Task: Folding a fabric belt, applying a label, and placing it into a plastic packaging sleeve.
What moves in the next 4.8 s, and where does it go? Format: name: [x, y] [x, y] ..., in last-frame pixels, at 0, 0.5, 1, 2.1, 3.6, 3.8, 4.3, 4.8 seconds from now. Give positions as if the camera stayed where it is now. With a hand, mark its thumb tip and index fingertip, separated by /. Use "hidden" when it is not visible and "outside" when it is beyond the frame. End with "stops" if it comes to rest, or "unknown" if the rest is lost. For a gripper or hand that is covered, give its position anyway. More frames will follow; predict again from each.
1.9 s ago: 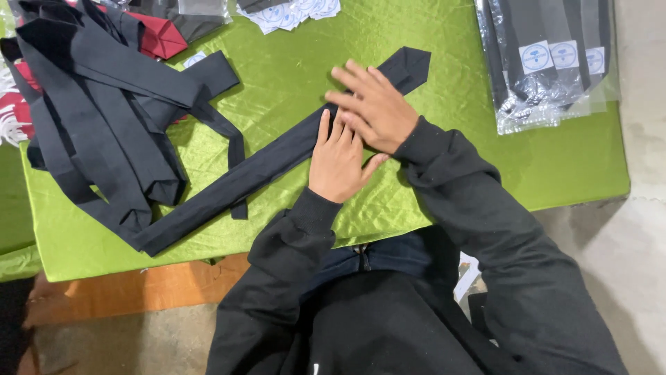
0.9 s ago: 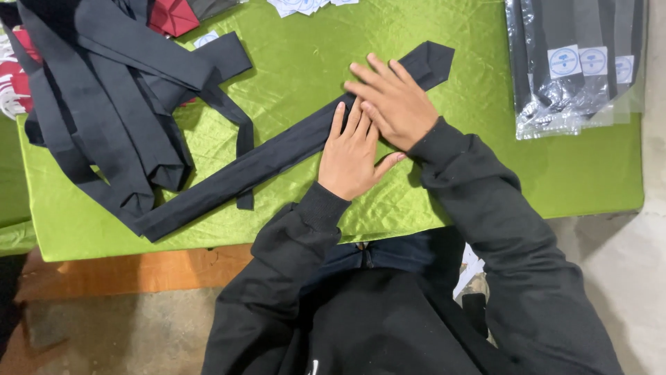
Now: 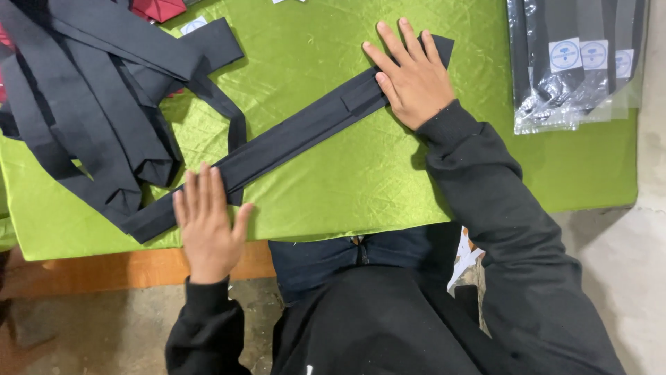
left hand: [251, 204]/[213, 167] [185, 228]/[149, 204] [146, 223]/[118, 216] [377, 136]/[358, 90] [286, 187]/[255, 149] [198, 224]/[151, 202] [387, 137]/[363, 91] [217, 214]/[169, 189]
right hand: [377, 74]/[367, 41] [380, 72]/[370, 40] [401, 56]/[393, 26] [426, 31]/outside [367, 87]/[358, 52] stops

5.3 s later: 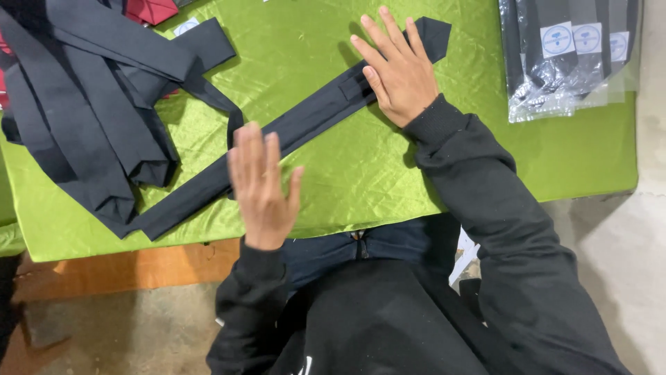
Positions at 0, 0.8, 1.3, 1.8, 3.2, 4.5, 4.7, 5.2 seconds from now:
black fabric necktie: [298, 125] [298, 125] [298, 126] [314, 120] [364, 86] [382, 81] [366, 85] [347, 109]
left hand: [299, 164]/[268, 135] [382, 138]/[357, 90] [150, 227]/[121, 225] [178, 191]/[153, 170] [315, 143]/[307, 111] [301, 131]/[321, 125] [282, 124]/[295, 115] [282, 161]/[272, 147]
right hand: [365, 67]/[353, 36] [435, 27]/outside [439, 20]/outside [388, 56]/[384, 53] [426, 34]/[426, 6] [341, 125]/[322, 94] [331, 142]/[321, 87] [399, 44]/[401, 18]

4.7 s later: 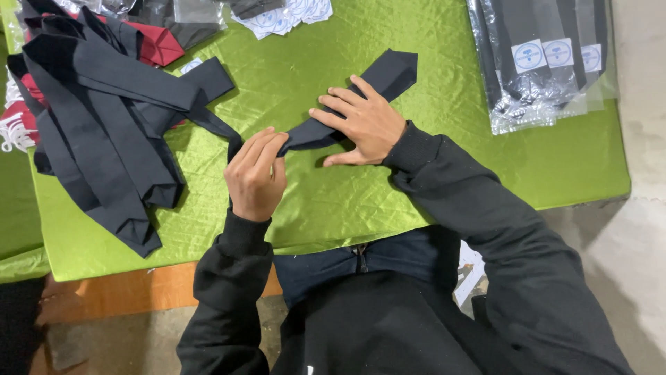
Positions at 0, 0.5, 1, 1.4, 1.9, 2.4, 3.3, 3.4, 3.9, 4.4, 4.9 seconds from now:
black fabric necktie: [352, 107] [335, 129] [367, 149] [359, 123] [372, 112] [370, 111] [363, 109] [361, 112] [361, 119] stops
left hand: [274, 145]/[286, 137] [277, 179]/[267, 167] [384, 128]/[384, 108] [362, 97]/[359, 75] [389, 155]/[384, 140] [382, 212]/[391, 207] [385, 183]/[383, 173] [383, 200]/[384, 196] [348, 165]/[350, 155] [287, 40]/[271, 27] [284, 33]/[273, 31]
right hand: [322, 160]/[311, 111] [380, 69]/[379, 47] [378, 53]/[378, 25] [365, 60]/[363, 20] [369, 55]/[363, 64] [359, 52]/[360, 45] [349, 31]/[365, 61] [348, 34]/[364, 63] [349, 49]/[368, 48] [400, 13]/[396, 22] [395, 16]/[393, 26]

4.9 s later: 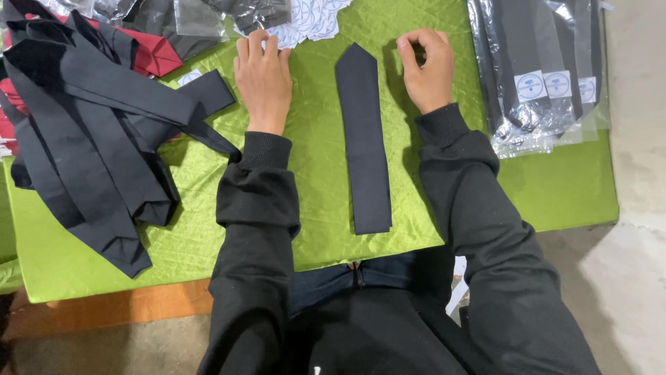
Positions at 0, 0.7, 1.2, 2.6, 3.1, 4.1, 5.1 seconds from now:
white square label with blue logo: [266, 46] [323, 74] [352, 83] [362, 82] stops
left hand: [287, 49]/[275, 46] [303, 69]/[308, 64] [352, 94]/[352, 82] [341, 96]/[344, 81] [343, 97]/[346, 89] [333, 90]/[340, 79] [314, 81]/[319, 67]
right hand: [402, 40]/[399, 50] [387, 52]/[384, 56] [348, 92]/[353, 96] [372, 76]/[369, 66] [365, 79]/[367, 71] [379, 64]/[379, 68] unknown

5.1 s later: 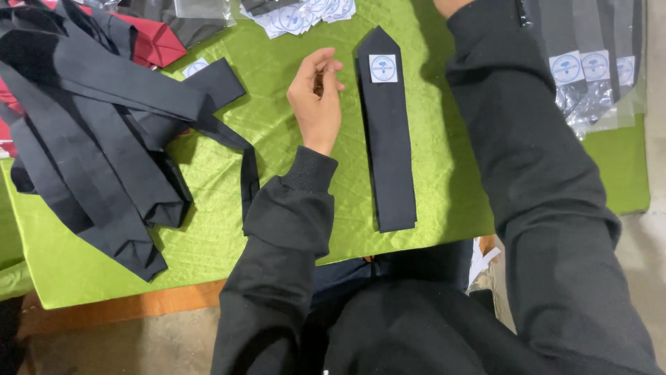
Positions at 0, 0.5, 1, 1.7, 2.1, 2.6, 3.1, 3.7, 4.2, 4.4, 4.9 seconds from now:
white square label with blue logo: [383, 69] [383, 69] [383, 69] [376, 83] [371, 78] [365, 75] [361, 79] [394, 59] [376, 58] [376, 57] [374, 63]
clear plastic sleeve: hidden hidden [362, 14] [325, 19] [328, 20] [347, 23] [343, 24] [329, 27] [326, 19] stops
left hand: [328, 69]/[334, 53] [333, 73]/[343, 59] [337, 31]/[344, 22] [323, 32]/[318, 30] [314, 32]/[316, 24] [329, 44]/[333, 43] [328, 43]/[335, 42] [308, 36]/[295, 33] [349, 64]/[343, 57] [349, 66]/[346, 58] [356, 53]/[359, 50]

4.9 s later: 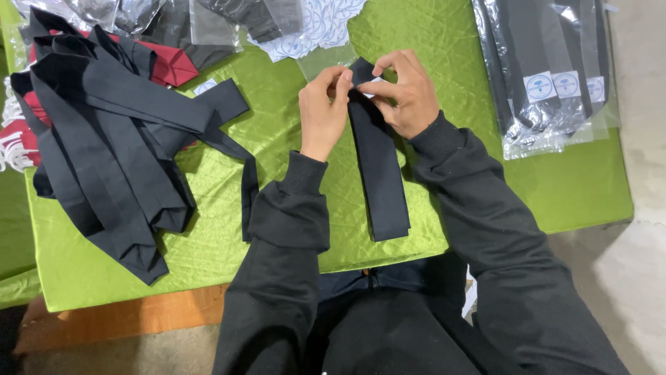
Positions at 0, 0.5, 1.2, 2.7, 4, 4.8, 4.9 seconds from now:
clear plastic sleeve: [321, 47] [321, 47] [321, 47] [321, 47] [340, 47] [353, 48] [353, 49]
left hand: [347, 75]/[351, 72] [356, 83]/[354, 70] [355, 80]/[353, 74] [348, 68]/[333, 62] [324, 57]/[317, 64] [355, 85]/[342, 59] [351, 86]/[341, 57]
right hand: [370, 85]/[363, 87] [368, 91]/[361, 72] [374, 75]/[381, 57] [371, 76]/[380, 60] [366, 87]/[370, 78] stops

